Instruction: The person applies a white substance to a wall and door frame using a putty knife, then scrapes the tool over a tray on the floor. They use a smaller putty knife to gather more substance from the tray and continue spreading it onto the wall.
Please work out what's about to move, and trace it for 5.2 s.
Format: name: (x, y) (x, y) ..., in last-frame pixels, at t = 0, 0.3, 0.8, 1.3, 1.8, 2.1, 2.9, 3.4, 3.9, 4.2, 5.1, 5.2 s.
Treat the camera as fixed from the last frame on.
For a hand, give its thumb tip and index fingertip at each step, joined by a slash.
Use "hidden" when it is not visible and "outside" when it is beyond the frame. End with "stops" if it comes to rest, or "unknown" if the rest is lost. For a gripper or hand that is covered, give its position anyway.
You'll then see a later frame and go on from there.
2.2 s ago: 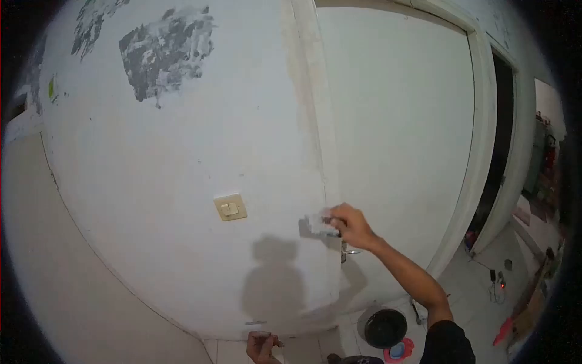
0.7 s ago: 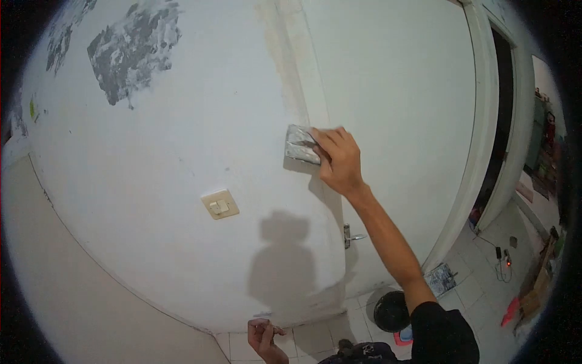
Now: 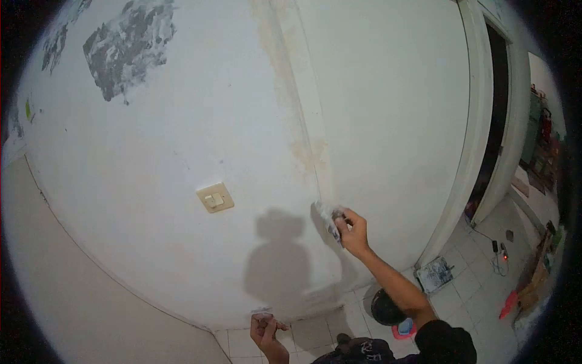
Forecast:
wide putty knife: (330, 221) (329, 186) (310, 209) (297, 227) (298, 246) (323, 230) (302, 271) (294, 269) (349, 221) (289, 141) (323, 254) (325, 223)
small putty knife: (269, 321) (273, 326) (259, 319) (264, 308) (263, 307) (261, 313) (269, 329) (268, 323) (277, 310) (285, 305) (290, 315) (288, 312)
left hand: (273, 319)/(272, 320) (276, 325)/(275, 325) (266, 318)/(265, 316) (265, 308)/(265, 308) (265, 305)/(264, 306) (261, 312)/(261, 312) (270, 327)/(268, 329) (271, 325)/(270, 323) (280, 309)/(280, 309) (286, 302)/(286, 303) (293, 317)/(293, 316) (290, 312)/(289, 312)
right hand: (336, 219)/(335, 209) (335, 189)/(341, 178) (318, 216)/(321, 205) (309, 231)/(310, 224) (306, 250)/(308, 246) (325, 239)/(329, 237) (304, 275)/(308, 269) (301, 272)/(302, 265) (353, 224)/(354, 210) (306, 142)/(297, 129) (333, 257)/(330, 253) (337, 225)/(333, 217)

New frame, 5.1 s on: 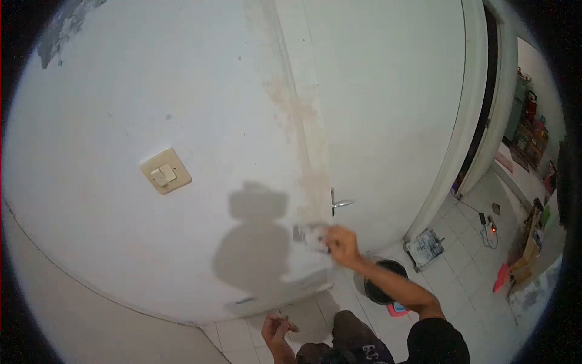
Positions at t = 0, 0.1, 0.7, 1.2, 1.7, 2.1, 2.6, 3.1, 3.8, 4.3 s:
wide putty knife: (315, 237) (320, 196) (307, 221) (296, 134) (303, 210) (332, 263) (327, 244) (293, 253) (312, 218) (330, 259)
small putty knife: (283, 320) (280, 318) (286, 318) (288, 328) (284, 333) (295, 321) (295, 310) (273, 316) (266, 315) (293, 309)
left hand: (287, 322)/(286, 321) (283, 318)/(282, 318) (290, 317)/(290, 316) (289, 327)/(289, 328) (288, 335)/(286, 332) (299, 324)/(299, 321) (297, 309)/(297, 309) (276, 318)/(276, 317) (269, 316)/(269, 315) (294, 308)/(293, 307)
right hand: (328, 239)/(324, 235) (336, 197)/(330, 187) (315, 225)/(308, 224) (319, 138)/(305, 120) (313, 215)/(303, 211) (333, 255)/(331, 248) (332, 248)/(334, 243) (299, 260)/(301, 253) (315, 232)/(309, 226) (332, 262)/(333, 255)

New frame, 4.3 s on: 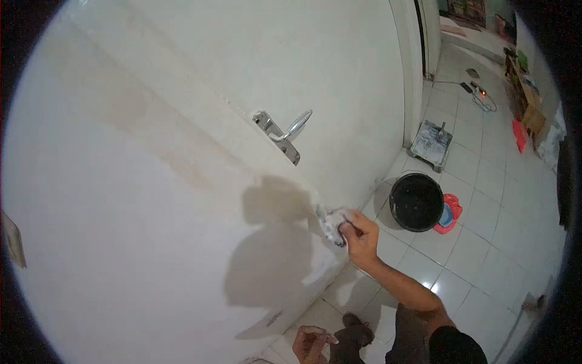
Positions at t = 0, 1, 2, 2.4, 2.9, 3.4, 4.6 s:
wide putty knife: (334, 225) (322, 246) (308, 246) (319, 236) (303, 158) (322, 227) (338, 235)
small putty knife: (321, 335) (325, 340) (317, 332) (322, 329) (320, 330) (324, 331) (341, 323)
left hand: (323, 333)/(320, 331) (330, 338)/(330, 339) (315, 331)/(313, 330) (322, 328)/(318, 328) (318, 329)/(316, 329) (322, 329)/(323, 329) (338, 320)/(336, 325)
right hand: (339, 227)/(335, 215) (335, 249)/(330, 237) (316, 255)/(319, 244) (325, 246)/(327, 239) (277, 211)/(275, 204) (320, 246)/(315, 241) (339, 246)/(337, 240)

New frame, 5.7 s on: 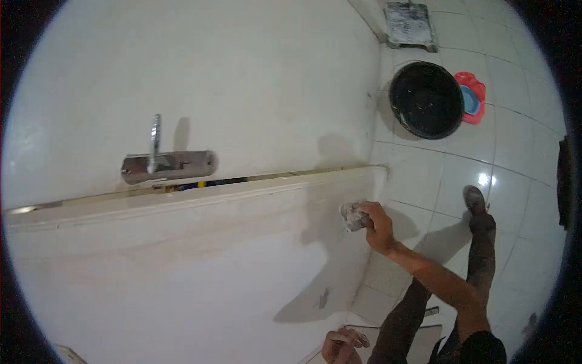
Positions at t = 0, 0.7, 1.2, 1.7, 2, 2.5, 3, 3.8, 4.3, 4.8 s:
wide putty knife: (355, 216) (325, 229) (320, 206) (332, 197) (330, 226) (308, 208) (352, 208) (322, 202) (362, 208) (343, 219)
small putty knife: (351, 337) (362, 320) (354, 314) (361, 311) (359, 314) (359, 316) (368, 315) (370, 316) hidden hidden
left hand: (350, 338)/(349, 340) (359, 319)/(357, 322) (349, 313)/(348, 316) (358, 310)/(355, 313) (354, 313)/(351, 315) (356, 316)/(353, 320) (368, 315)/(364, 318) (367, 315)/(365, 319) (376, 302)/(372, 306) (386, 301)/(381, 303)
right hand: (364, 220)/(356, 211) (337, 234)/(333, 227) (329, 218)/(321, 208) (344, 208)/(339, 196) (339, 236)/(334, 229) (316, 233)/(313, 233) (361, 215)/(353, 206) (330, 220)/(326, 219) (369, 217)/(361, 210) (353, 231)/(348, 220)

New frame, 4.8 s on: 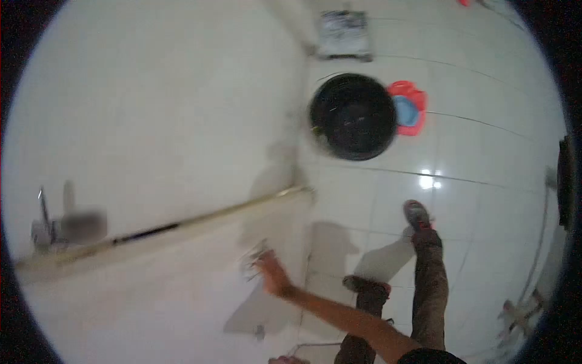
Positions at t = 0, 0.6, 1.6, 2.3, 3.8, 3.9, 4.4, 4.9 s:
wide putty knife: (255, 261) (236, 248) (286, 229) (291, 225) (296, 246) (299, 225) (258, 242) (153, 300)
small putty knife: hidden hidden hidden hidden (301, 348) (297, 350) outside outside
left hand: (295, 361)/(290, 363) (298, 354)/(297, 357) (310, 345)/(310, 350) (307, 344)/(308, 349) (295, 347)/(294, 350) (292, 348)/(291, 352) outside unknown
right hand: (267, 273)/(259, 263) (247, 269)/(244, 270) (290, 238)/(282, 235) (298, 231)/(296, 221) (301, 241)/(299, 235) (304, 223)/(305, 218) (266, 236)/(268, 230) (159, 294)/(155, 295)

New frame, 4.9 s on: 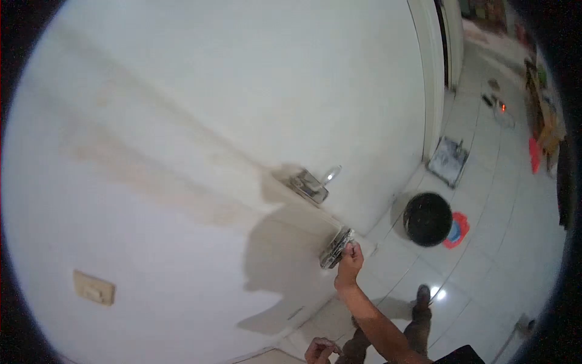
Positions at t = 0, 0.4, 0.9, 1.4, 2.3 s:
wide putty knife: (336, 248) (278, 222) hidden (310, 342) (363, 271)
small putty knife: (328, 345) outside outside outside hidden
left hand: (329, 347)/(327, 348) outside outside outside (305, 297)/(301, 295)
right hand: (346, 246)/(342, 246) (299, 212)/(291, 214) unknown

